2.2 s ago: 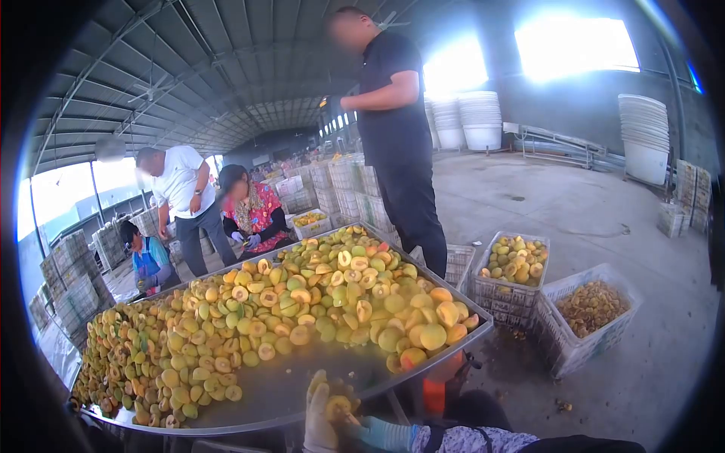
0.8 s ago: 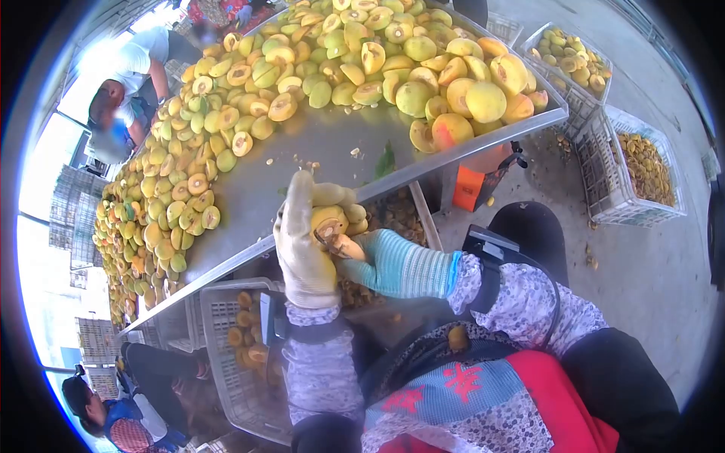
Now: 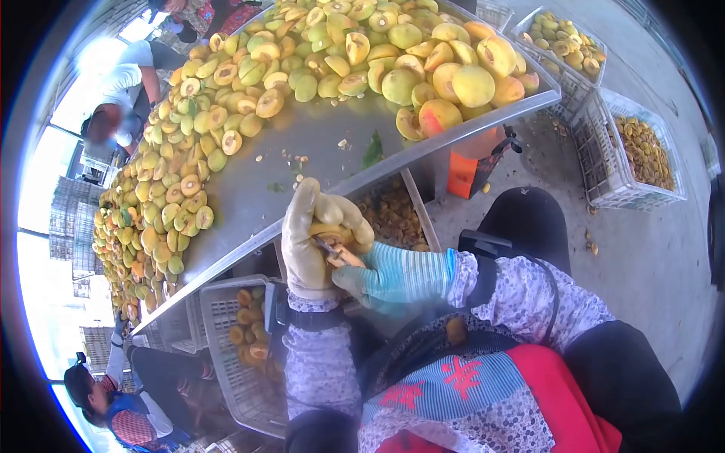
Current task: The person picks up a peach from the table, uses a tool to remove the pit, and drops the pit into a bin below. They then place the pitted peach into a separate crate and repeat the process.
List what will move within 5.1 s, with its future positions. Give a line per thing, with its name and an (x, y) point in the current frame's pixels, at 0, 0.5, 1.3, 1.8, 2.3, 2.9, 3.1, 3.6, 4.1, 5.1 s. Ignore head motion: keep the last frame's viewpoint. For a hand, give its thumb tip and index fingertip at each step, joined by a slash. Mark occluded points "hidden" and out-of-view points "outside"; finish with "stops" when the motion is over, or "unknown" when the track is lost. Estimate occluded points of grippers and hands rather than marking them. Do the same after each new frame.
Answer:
wooden-handled pitting tool: (339, 254) (350, 255) (349, 254) (356, 219) (366, 178) (304, 211) (303, 211) (302, 222) (302, 232) (307, 258)
yellow peach half: (331, 237) (286, 220) hidden hidden hidden hidden hidden hidden hidden hidden
large yellow-orange peach half: hidden hidden hidden hidden (327, 183) (264, 208) (272, 210) (275, 221) (280, 226) (287, 237)
left hand: (296, 188)/(317, 228) (239, 196)/(272, 188) (221, 159)/(209, 149) (297, 112)/(289, 106) (337, 195)/(302, 144) (206, 210)/(248, 172) (215, 204)/(250, 172) (223, 213)/(247, 187) (226, 215)/(263, 195) (238, 203)/(284, 210)
right hand: (333, 275)/(341, 287) (372, 270)/(380, 257) (365, 267)/(362, 245) (351, 265)/(360, 250) (334, 190)/(338, 177) (311, 230)/(320, 210) (313, 231)/(319, 214) (309, 241)/(319, 225) (309, 252)/(313, 237) (313, 283)/(313, 284)

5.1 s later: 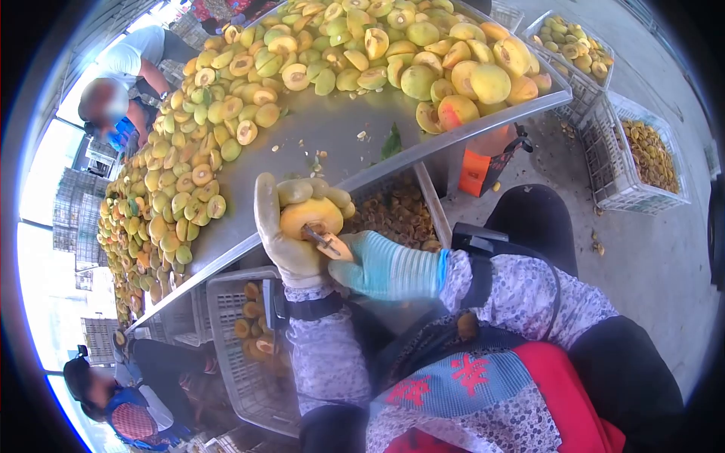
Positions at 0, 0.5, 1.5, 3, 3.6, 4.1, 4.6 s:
wooden-handled pitting tool: (328, 243) (346, 252) (353, 255) (359, 228) (363, 235) (351, 163) (341, 193)
large yellow-orange peach half: (312, 220) (335, 228) (347, 227) hidden hidden hidden hidden
yellow peach half: (246, 131) (246, 131) (246, 131) (246, 131) (241, 123) (310, 158) (320, 185)
left hand: (262, 184)/(309, 194) (294, 181)/(329, 208) (298, 181)/(338, 202) (217, 321)/(214, 316) (258, 116)/(243, 121) (304, 133)/(311, 139) (270, 158)/(317, 151)
right hand: (335, 269)/(333, 271) (344, 274)/(349, 272) (357, 282)/(352, 277) (362, 249)/(364, 237) (370, 249)/(370, 230) (345, 191)/(352, 167) (341, 208)/(353, 192)

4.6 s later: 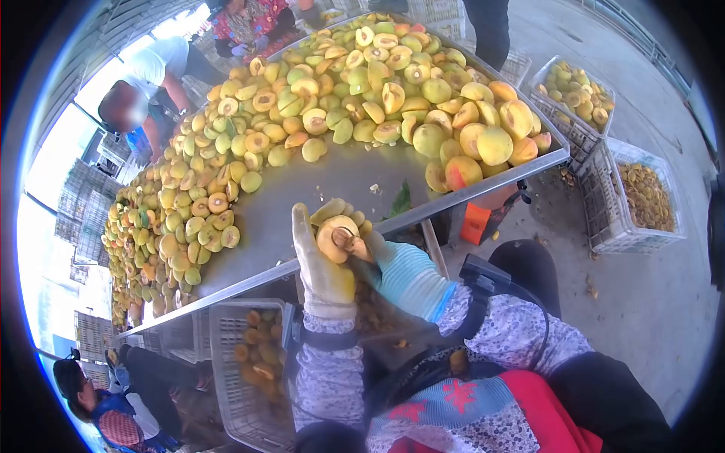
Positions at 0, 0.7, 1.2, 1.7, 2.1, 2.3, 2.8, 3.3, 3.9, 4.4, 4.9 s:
wooden-handled pitting tool: (355, 245) (359, 259) (352, 275) (358, 283) (356, 287) (370, 306) (344, 260) (345, 273) (353, 298) (379, 257) (379, 264)
yellow peach half: (338, 238) (348, 246) (340, 259) (351, 266) (347, 263) (324, 248) (334, 251) (327, 257) (329, 278) hidden hidden
left hand: (295, 210)/(336, 205) (304, 218)/(340, 212) (292, 215)/(329, 245) (319, 213)/(343, 253) (309, 218)/(336, 245) (284, 220)/(311, 221) (300, 226)/(330, 214) (284, 232)/(315, 230) (277, 239)/(323, 258) (213, 292)/(215, 291) (299, 158)/(285, 152)
right hand: (354, 259)/(365, 244) (356, 276)/(357, 263) (356, 294)/(355, 296) (358, 301)/(354, 297) (361, 312)/(361, 313) (371, 331)/(373, 317) (340, 275)/(344, 253) (346, 286)/(359, 276) (348, 324)/(369, 331) (390, 276)/(399, 261) (388, 280)/(396, 264)

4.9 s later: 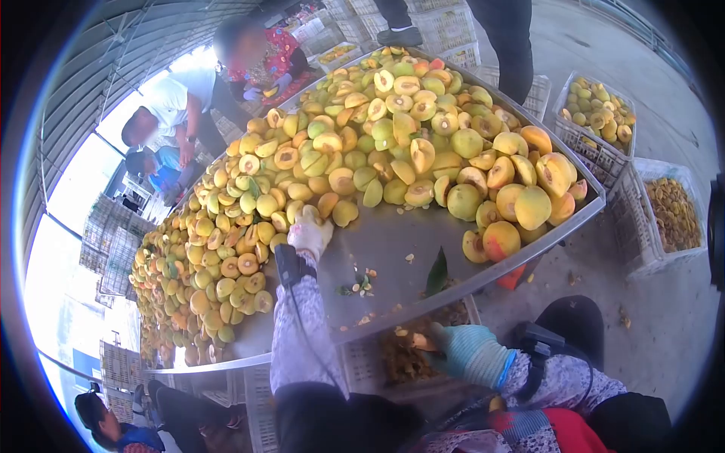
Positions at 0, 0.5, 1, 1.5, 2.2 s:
wooden-handled pitting tool: (418, 341) (398, 328) (403, 342) (394, 332) (405, 349)
pale yellow peach half: hidden (359, 312) (359, 326) (383, 331) (401, 346)
left hand: (329, 222)/(314, 215) (319, 287)/(363, 279) (326, 305)/(364, 297) (356, 310)/(380, 302) (385, 318)/(400, 322)
right hand: (427, 357)/(435, 339) (404, 345)/(410, 327) (410, 359)/(415, 345) (402, 346)/(410, 333) (406, 362)/(412, 351)

